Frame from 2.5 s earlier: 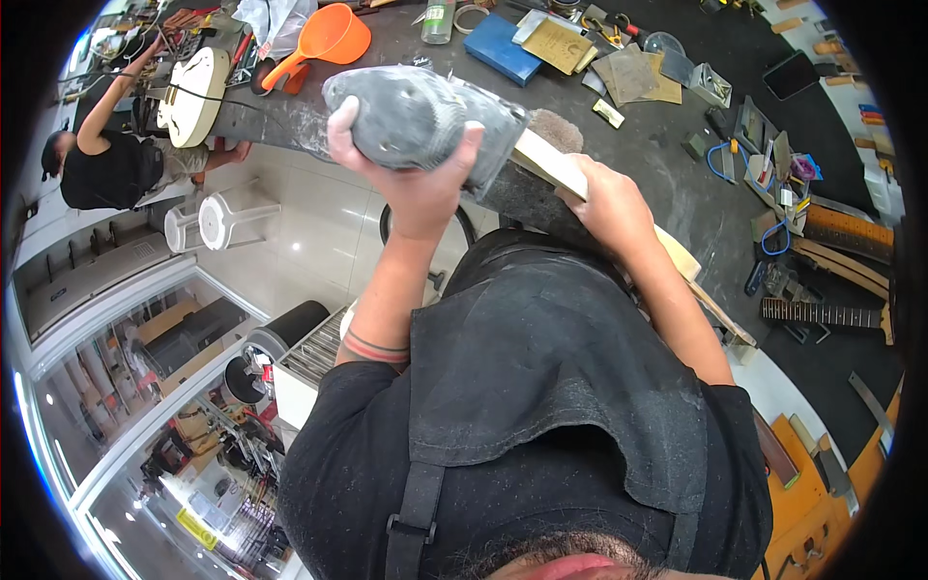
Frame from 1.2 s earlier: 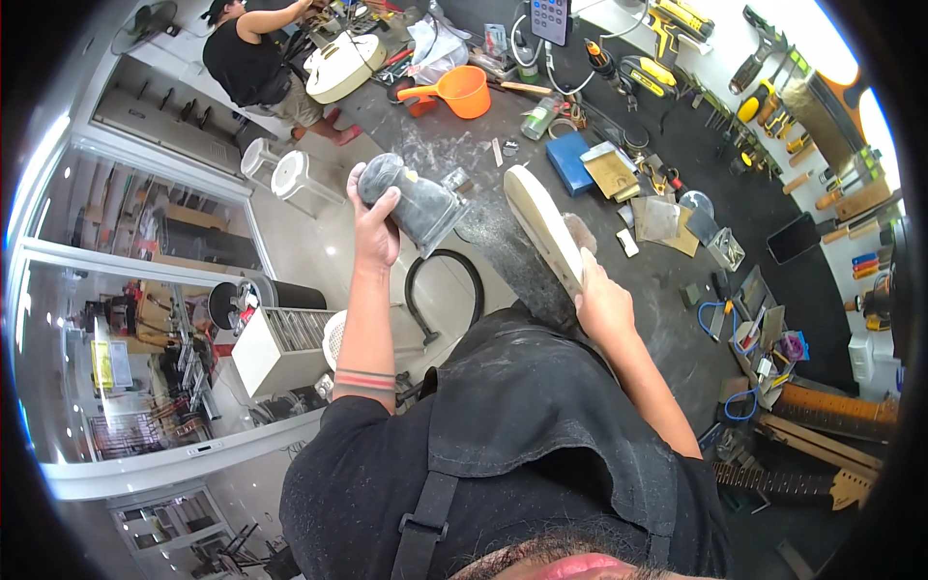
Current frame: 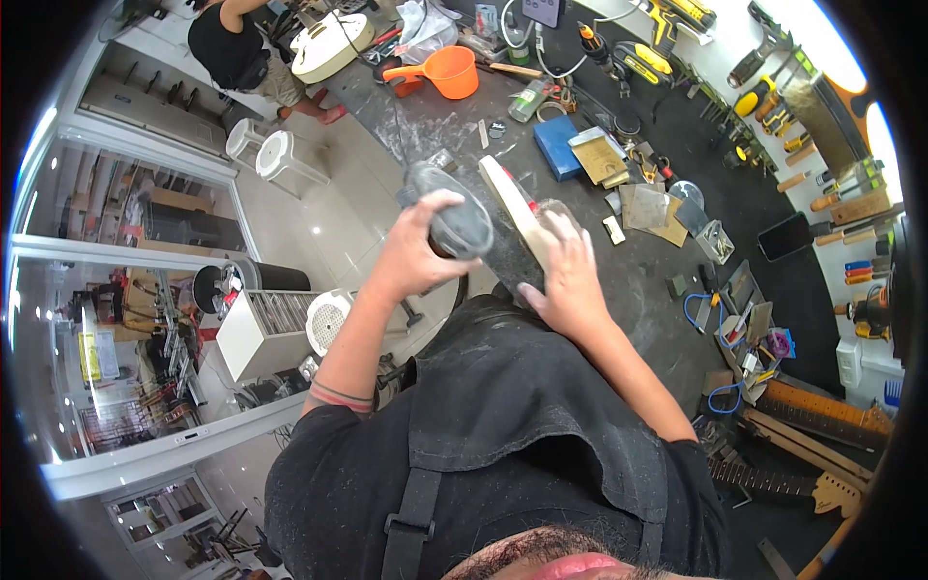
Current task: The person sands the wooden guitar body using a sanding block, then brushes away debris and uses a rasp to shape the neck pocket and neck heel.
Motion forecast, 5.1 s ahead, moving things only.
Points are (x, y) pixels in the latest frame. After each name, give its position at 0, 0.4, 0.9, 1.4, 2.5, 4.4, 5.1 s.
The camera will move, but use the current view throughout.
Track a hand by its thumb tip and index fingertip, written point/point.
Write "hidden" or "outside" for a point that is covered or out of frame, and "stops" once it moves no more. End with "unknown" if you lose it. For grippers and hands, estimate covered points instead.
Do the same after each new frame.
unfinished wooden guitar: (525, 220) (541, 236) (562, 260) (566, 290) (557, 292) (546, 266) (557, 272)
gray electric palm sander: (450, 215) (358, 175) (389, 130) (397, 127) (412, 130) (398, 131) (398, 131)
red-handled dusting brush: (548, 212) (548, 212) (548, 212) (548, 212) (548, 212) (394, 161) (417, 151)
left hand: (470, 263)/(454, 198) (387, 172)/(357, 144) (418, 140)/(409, 111) (419, 142)/(419, 114) (432, 141)/(430, 114) (388, 174)/(388, 159) (411, 188)/(409, 167)
right hand: (527, 286)/(527, 234) (570, 301)/(584, 279) (592, 338)/(609, 317) (591, 362)/(624, 336) (594, 368)/(613, 347) (579, 324)/(598, 313) (586, 320)/(606, 312)

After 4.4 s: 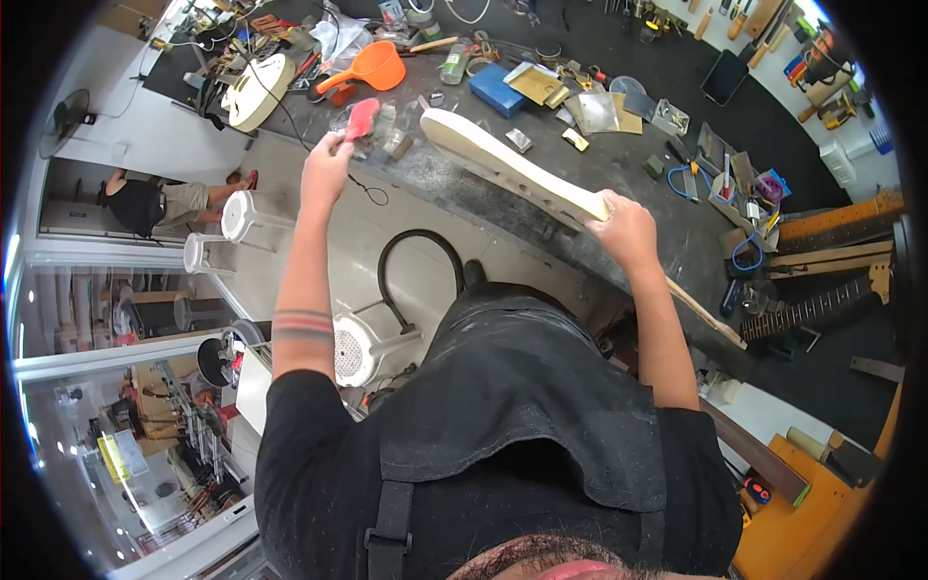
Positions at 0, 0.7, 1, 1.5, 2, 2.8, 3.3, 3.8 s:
unfinished wooden guitar: (534, 180) (546, 179) (521, 163) (547, 179) (522, 164) (536, 163) (539, 163) (552, 154)
red-handled dusting brush: (362, 122) (379, 93) (561, 177) (407, 103) (428, 153) (445, 144) (449, 137) (499, 163)
left hand: (360, 143)/(355, 133) (385, 138)/(377, 124) (533, 219)/(530, 195) (393, 135)/(388, 124) (413, 160)/(418, 162) (418, 158)/(418, 150) (420, 157)/(419, 145) (447, 181)/(451, 159)
right hand: (586, 221)/(599, 206) (590, 215)/(606, 200) (595, 214)/(609, 195) (593, 215)/(610, 198) (592, 202)/(598, 183) (560, 192)/(569, 170) (560, 189)/(579, 174) (572, 176)/(575, 149)

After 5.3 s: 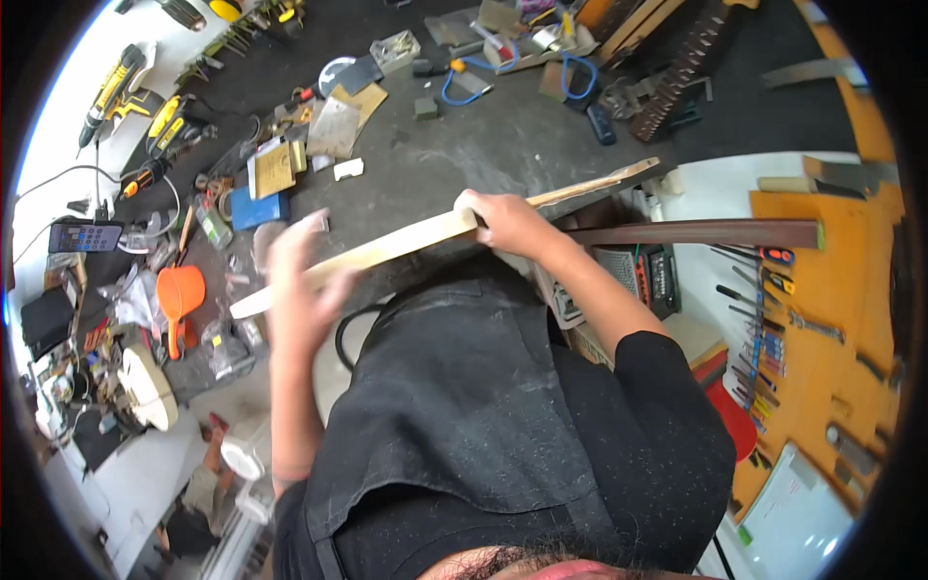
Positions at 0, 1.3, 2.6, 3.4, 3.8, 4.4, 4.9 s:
unfinished wooden guitar: (413, 238) (382, 299) (338, 302) (308, 322) (298, 337) (297, 354) (293, 379)
left hand: (331, 262)/(314, 224) (367, 314)/(328, 287) (331, 327)/(324, 313) (251, 390)/(240, 382) (251, 393)/(241, 386) (243, 407)/(243, 402) (250, 413)/(250, 406)
right hand: (471, 228)/(470, 208) (493, 244)/(454, 197) (387, 284)/(365, 252) (408, 260)/(377, 223) (386, 292)/(357, 244) (409, 272)/(383, 231) (368, 318)/(323, 297)

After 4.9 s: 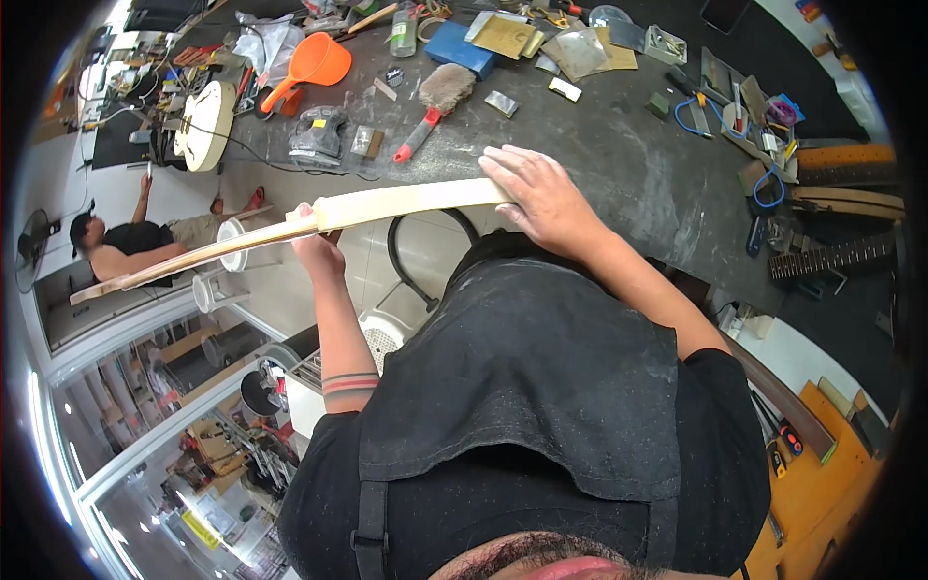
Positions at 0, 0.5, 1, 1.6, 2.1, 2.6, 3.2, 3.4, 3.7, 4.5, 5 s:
unfinished wooden guitar: (380, 204) (394, 223) (408, 234) (398, 224) (443, 199) (504, 190) (517, 186) (510, 186) (510, 185) (488, 182) (458, 180)
left hand: (301, 206)/(305, 202) (304, 214)/(309, 209) (307, 232)/(322, 225) (309, 220)/(307, 214) (358, 206)/(337, 184) (417, 159)/(384, 134) (438, 136)/(395, 107) (425, 129)/(394, 109) (435, 133)/(397, 108) (384, 146)/(370, 127) (316, 170)/(268, 148)
right hand: (505, 207)/(490, 157) (558, 224)/(553, 187) (560, 240)/(548, 208) (578, 216)/(573, 185) (585, 215)/(587, 182) (604, 183)/(624, 143) (613, 174)/(627, 152) (609, 177)/(621, 150) (609, 186)/(621, 148) (557, 223)/(564, 181) (513, 221)/(509, 177)

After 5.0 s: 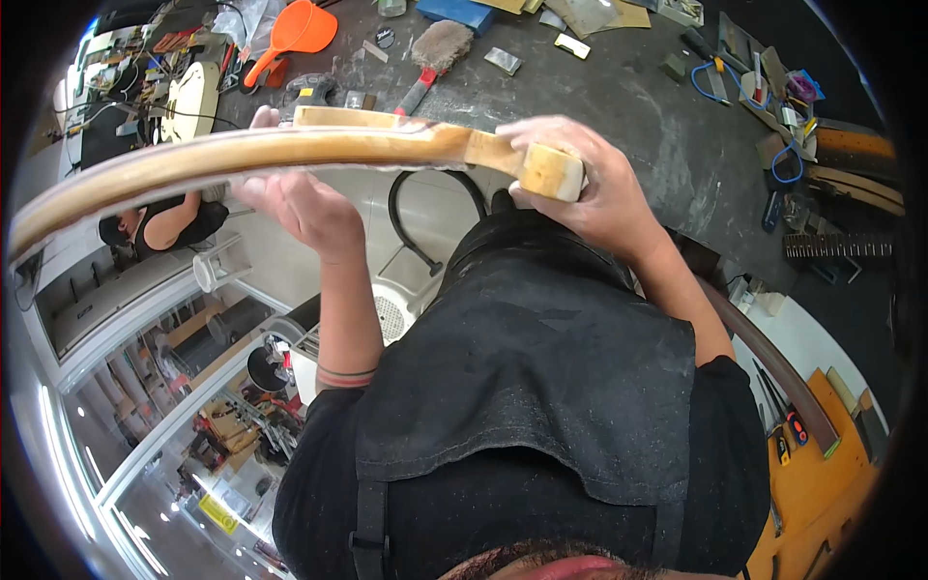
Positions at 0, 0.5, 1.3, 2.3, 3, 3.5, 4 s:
unfinished wooden guitar: (457, 148) (421, 120) (405, 123) (400, 101) (526, 130) (529, 155) (644, 183)
left hand: (295, 148)/(241, 129) (432, 117)/(286, 120) (421, 135)/(295, 119) (375, 106)/(267, 108) (483, 160)/(464, 97) (454, 145)/(458, 119) (495, 61)/(507, 48)
right hand: (520, 193)/(515, 143) (474, 162)/(474, 105) (474, 162)/(477, 110) (436, 116)/(457, 72) (614, 146)/(606, 62) (812, 209)/(766, 127) (817, 304)/(809, 247)

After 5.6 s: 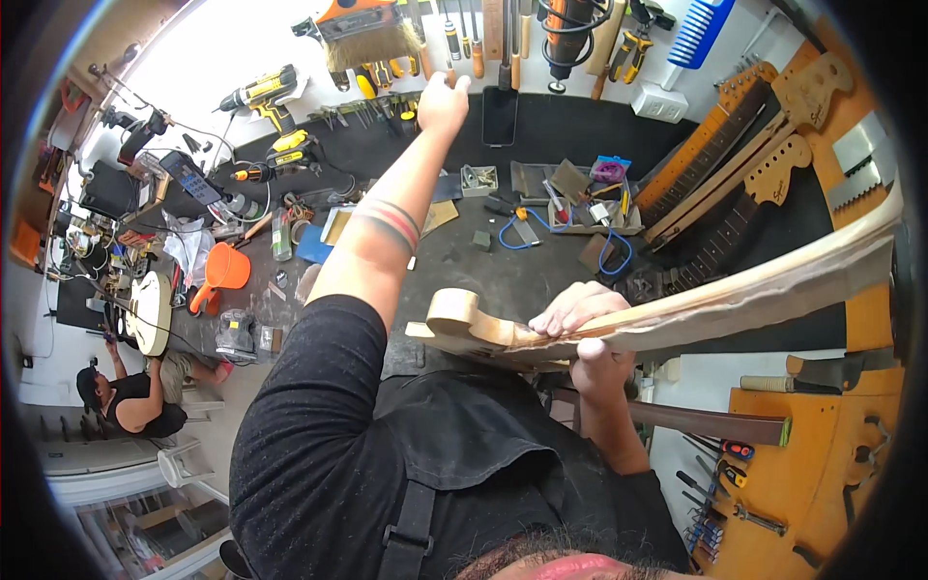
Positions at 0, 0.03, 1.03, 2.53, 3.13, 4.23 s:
unfinished wooden guitar: (500, 339) (501, 339) (359, 391) (382, 386) stops
long wooden-handled rasp: (450, 70) (451, 71) (351, 383) (418, 367) (410, 354) (413, 368)
left hand: (462, 78)/(444, 81) (463, 78)/(447, 81) (337, 450)/(338, 416) (403, 425)/(413, 400) (402, 407)/(410, 381) (404, 420)/(413, 394)
right hand: (572, 340)/(567, 324) (567, 338)/(564, 323) (379, 362)/(391, 307) (453, 382)/(432, 272) (460, 392)/(432, 280) (450, 420)/(443, 304)

